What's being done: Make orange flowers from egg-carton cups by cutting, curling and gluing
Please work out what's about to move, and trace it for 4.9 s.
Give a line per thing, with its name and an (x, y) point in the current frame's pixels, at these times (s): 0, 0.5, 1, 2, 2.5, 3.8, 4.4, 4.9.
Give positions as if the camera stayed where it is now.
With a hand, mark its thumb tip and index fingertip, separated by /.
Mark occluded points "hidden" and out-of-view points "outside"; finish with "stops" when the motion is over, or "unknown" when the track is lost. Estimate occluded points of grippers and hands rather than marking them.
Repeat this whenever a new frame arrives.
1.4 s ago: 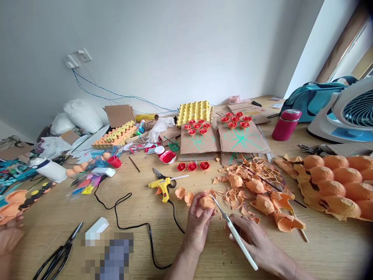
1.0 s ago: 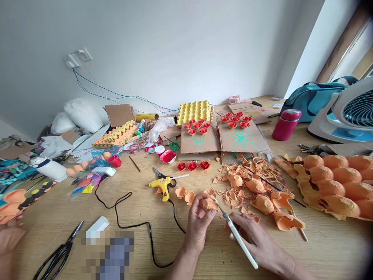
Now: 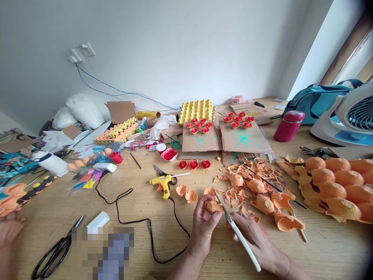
white-handled scissors: (232, 223) (233, 223) (233, 224) (248, 206) (246, 208) (230, 216) stops
orange egg-carton cup: (213, 206) (212, 204) (211, 202) (226, 211) (226, 221) (211, 204) (216, 207) (217, 209)
left hand: (221, 212)/(214, 201) (219, 211)/(211, 198) (216, 208)/(208, 195) (232, 222)/(225, 204) (232, 223)/(228, 213) (214, 203)/(215, 203) (220, 205)/(220, 210) (221, 207)/(222, 212)
right hand: (228, 233)/(233, 237) (229, 231)/(234, 239) (227, 232)/(238, 240) (235, 216)/(237, 212) (233, 219)/(236, 217) (233, 223)/(235, 220) (233, 226)/(232, 221) (231, 228)/(232, 220)

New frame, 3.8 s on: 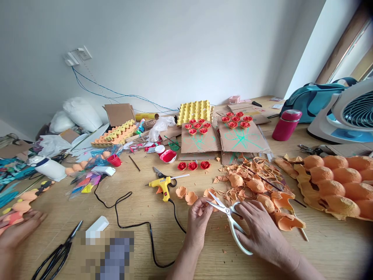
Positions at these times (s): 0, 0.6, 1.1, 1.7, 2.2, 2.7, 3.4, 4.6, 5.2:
white-handled scissors: (231, 217) (231, 218) (231, 219) (232, 221) (232, 222) (231, 220) (242, 208) (244, 206) (244, 210)
orange egg-carton cup: (212, 205) (216, 209) (217, 211) (218, 211) (216, 212) (214, 211) (227, 224) (225, 214) (225, 212)
left hand: (214, 204)/(215, 205) (220, 207)/(221, 211) (221, 209)/(222, 214) (220, 209)/(223, 213) (218, 210)/(219, 215) (217, 210)/(216, 214) (226, 220)/(226, 218) (231, 223)/(226, 203) (234, 225)/(225, 203)
right hand: (234, 224)/(235, 221) (234, 227)/(232, 222) (232, 230)/(233, 221) (233, 231)/(241, 233) (233, 233)/(243, 236) (233, 226)/(240, 233) (233, 219)/(234, 217) (235, 219)/(234, 212) (231, 224)/(235, 217)

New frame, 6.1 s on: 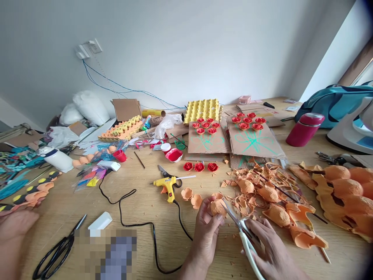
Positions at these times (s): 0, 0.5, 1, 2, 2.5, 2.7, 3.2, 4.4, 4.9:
white-handled scissors: (242, 231) (242, 231) (243, 233) (244, 234) (242, 234) (240, 232) (253, 217) stops
orange egg-carton cup: (217, 207) (217, 209) (221, 212) (221, 213) (221, 211) (219, 210) (227, 214) (238, 234) (231, 223)
left hand: (222, 214)/(215, 200) (224, 217)/(216, 202) (230, 222)/(221, 207) (231, 223)/(221, 208) (228, 221)/(218, 203) (225, 221)/(215, 202) (234, 226)/(223, 204) (245, 237)/(238, 239) (237, 229)/(233, 229)
right hand: (240, 245)/(248, 246) (239, 245)/(242, 242) (238, 247)/(243, 243) (241, 248)/(246, 246) (242, 253)/(245, 249) (238, 248)/(246, 249) (246, 227)/(246, 227) (242, 234)/(247, 231) (245, 229)/(248, 221)

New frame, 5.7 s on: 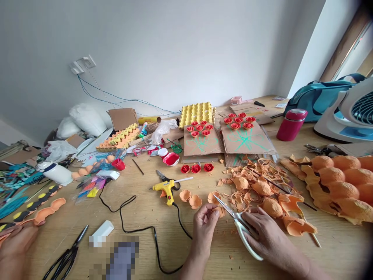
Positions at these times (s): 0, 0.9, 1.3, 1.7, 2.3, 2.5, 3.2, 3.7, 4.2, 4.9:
white-handled scissors: (238, 222) (237, 224) (237, 225) (238, 227) (239, 230) (239, 230) (239, 230) (242, 220) (244, 220) (245, 216)
orange egg-carton cup: (219, 210) (216, 209) (218, 213) (222, 217) (224, 218) (223, 218) (220, 217) (226, 219) (234, 235) (231, 227)
left hand: (219, 211)/(218, 211) (221, 210)/(219, 213) (222, 212)/(223, 215) (225, 216)/(226, 217) (225, 217)/(227, 217) (224, 216)/(228, 219) (222, 218)/(222, 222) (224, 217)/(223, 222) (245, 245)/(234, 244) (238, 231)/(236, 222)
right hand: (240, 228)/(248, 237) (241, 230)/(242, 230) (240, 231)/(242, 230) (239, 235)/(241, 230) (239, 237)/(244, 236) (239, 238)/(245, 239) (241, 237)/(245, 242) (240, 224)/(249, 233) (236, 234)/(240, 231) (237, 230)/(240, 227)

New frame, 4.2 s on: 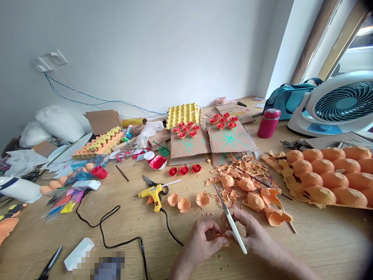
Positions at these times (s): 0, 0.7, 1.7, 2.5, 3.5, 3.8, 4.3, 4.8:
white-handled scissors: (230, 218) (231, 213) (227, 227) (226, 230) stops
orange egg-carton cup: (221, 234) (218, 227) (201, 208) (202, 212) (204, 214) (204, 214) (203, 211) (202, 211)
left hand: (232, 242)/(222, 243) (225, 230)/(223, 220) (204, 214)/(197, 201) (209, 219)/(200, 206) (214, 221)/(203, 208) (213, 221)/(204, 207) (210, 220)/(201, 205) (207, 218)/(200, 205)
right hand: (223, 233)/(227, 229) (224, 228)/(227, 225) (221, 235)/(230, 238) (221, 240)/(225, 241) (227, 251)/(221, 242) (224, 246)/(223, 243) (225, 246)/(229, 246) (221, 243)/(227, 243)

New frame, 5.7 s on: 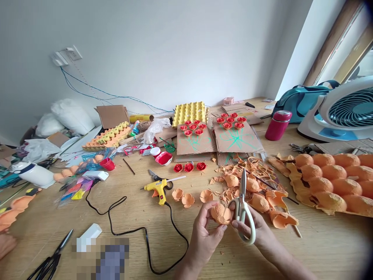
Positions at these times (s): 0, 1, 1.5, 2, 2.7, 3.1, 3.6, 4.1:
white-handled scissors: (242, 208) (246, 203) (239, 211) (237, 210) (237, 210) (238, 207) (244, 201) (240, 208)
orange egg-carton cup: (221, 214) (196, 193) (184, 202) (181, 213) stops
orange egg-carton cup: (207, 196) (207, 196) (207, 196) (207, 196) (207, 196) (213, 197) (222, 208) (226, 222)
left hand: (225, 225)/(219, 206) (195, 198)/(195, 202) (181, 211)/(186, 216) (180, 222)/(185, 226) (197, 212)/(202, 210) (211, 200)/(211, 203) (216, 211)/(216, 208) (227, 221)/(226, 224)
right hand: (230, 221)/(230, 215) (234, 212)/(233, 207) (230, 222)/(228, 218) (229, 222)/(228, 218) (229, 220)/(228, 218) (231, 217)/(229, 217) (233, 211)/(232, 206) (231, 220)/(233, 217)

